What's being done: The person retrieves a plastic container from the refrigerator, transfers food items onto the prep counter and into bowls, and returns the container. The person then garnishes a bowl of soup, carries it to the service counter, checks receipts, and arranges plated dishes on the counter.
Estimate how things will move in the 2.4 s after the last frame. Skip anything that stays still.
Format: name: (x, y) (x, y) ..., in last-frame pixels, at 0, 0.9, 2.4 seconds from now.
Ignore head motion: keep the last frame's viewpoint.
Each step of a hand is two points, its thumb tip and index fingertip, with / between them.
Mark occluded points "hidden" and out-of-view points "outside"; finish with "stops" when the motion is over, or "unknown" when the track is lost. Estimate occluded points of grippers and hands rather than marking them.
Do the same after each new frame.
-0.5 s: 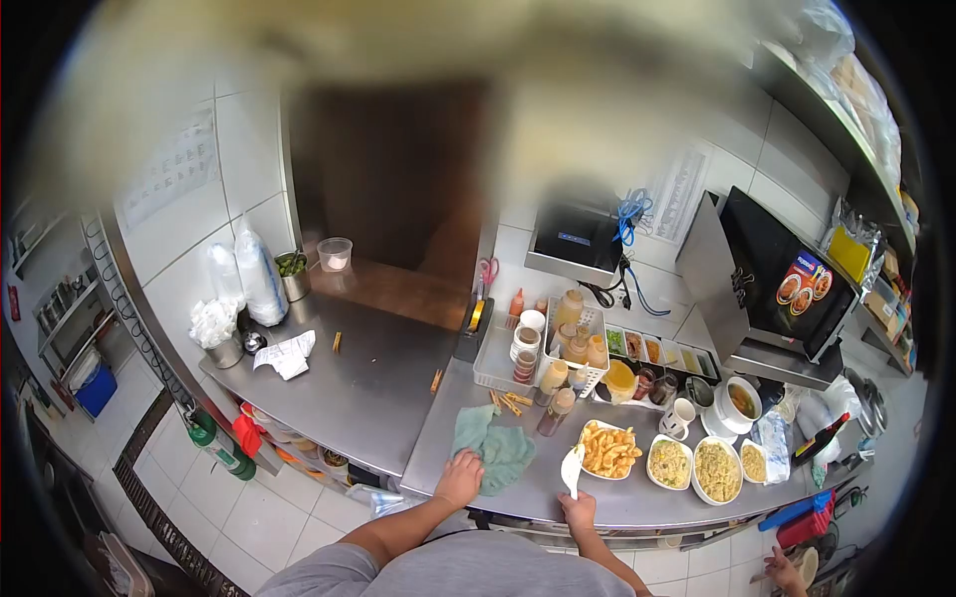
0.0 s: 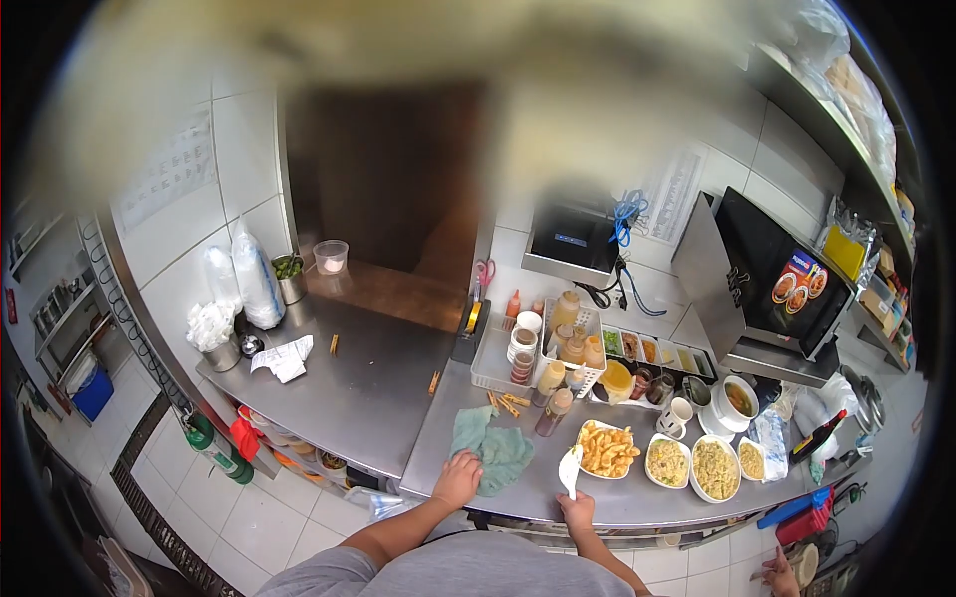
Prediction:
white paper receipt: (571, 469) (708, 485) (777, 435)
left hand: (481, 473)/(479, 465) (487, 471)/(486, 462) (729, 467)/(726, 451)
right hand: (558, 496)/(563, 503) (698, 493)/(700, 496) (773, 441)/(772, 429)

